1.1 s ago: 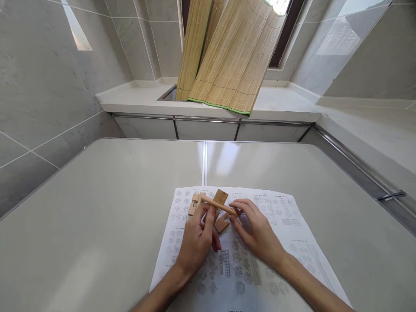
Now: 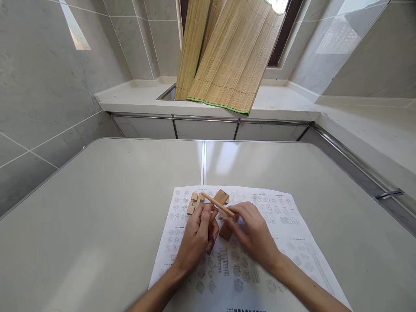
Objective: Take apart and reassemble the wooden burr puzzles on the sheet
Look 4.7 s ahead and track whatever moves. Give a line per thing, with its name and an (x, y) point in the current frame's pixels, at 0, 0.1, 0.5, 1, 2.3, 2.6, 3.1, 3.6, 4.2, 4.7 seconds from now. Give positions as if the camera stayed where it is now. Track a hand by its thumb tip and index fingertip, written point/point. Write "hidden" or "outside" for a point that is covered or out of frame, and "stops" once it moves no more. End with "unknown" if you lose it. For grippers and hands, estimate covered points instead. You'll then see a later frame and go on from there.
cross-shaped wooden puzzle assembly: (216, 205) (214, 202) (210, 200) (216, 201) (206, 192) (207, 193) (215, 198) (218, 203) (217, 211) (214, 216)
dark notched wooden slat: (227, 228) (227, 228) (227, 228) (227, 228) (228, 222) (229, 220) (237, 203) (240, 199) (232, 212) (228, 224)
pale notched wooden block: hidden (229, 196) (238, 196) (229, 207) (219, 206) stops
left hand: (212, 205)/(215, 220) (210, 203)/(212, 221) (208, 202)/(211, 218) (220, 210)/(227, 210) (211, 203)/(216, 196) (213, 203)/(219, 204) (220, 209)/(223, 216) (218, 209)/(223, 218) (214, 219)/(217, 227) (209, 218)/(202, 230)
right hand: (228, 218)/(225, 213) (233, 212)/(231, 207) (236, 210)/(240, 204) (236, 217)/(231, 211) (227, 222)/(227, 201) (226, 231)/(227, 201) (244, 203)/(237, 192) (243, 214)/(244, 189) (239, 231)/(238, 195) (235, 241)/(235, 208)

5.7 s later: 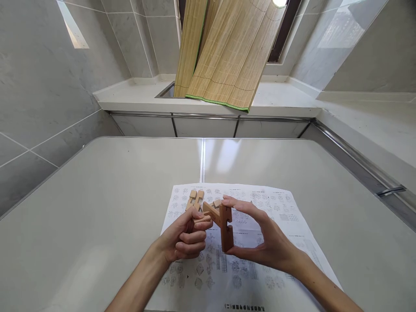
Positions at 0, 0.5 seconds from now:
left hand: (204, 218)/(193, 227) (211, 223)/(198, 237)
right hand: (230, 249)/(234, 207) (228, 238)/(227, 213)

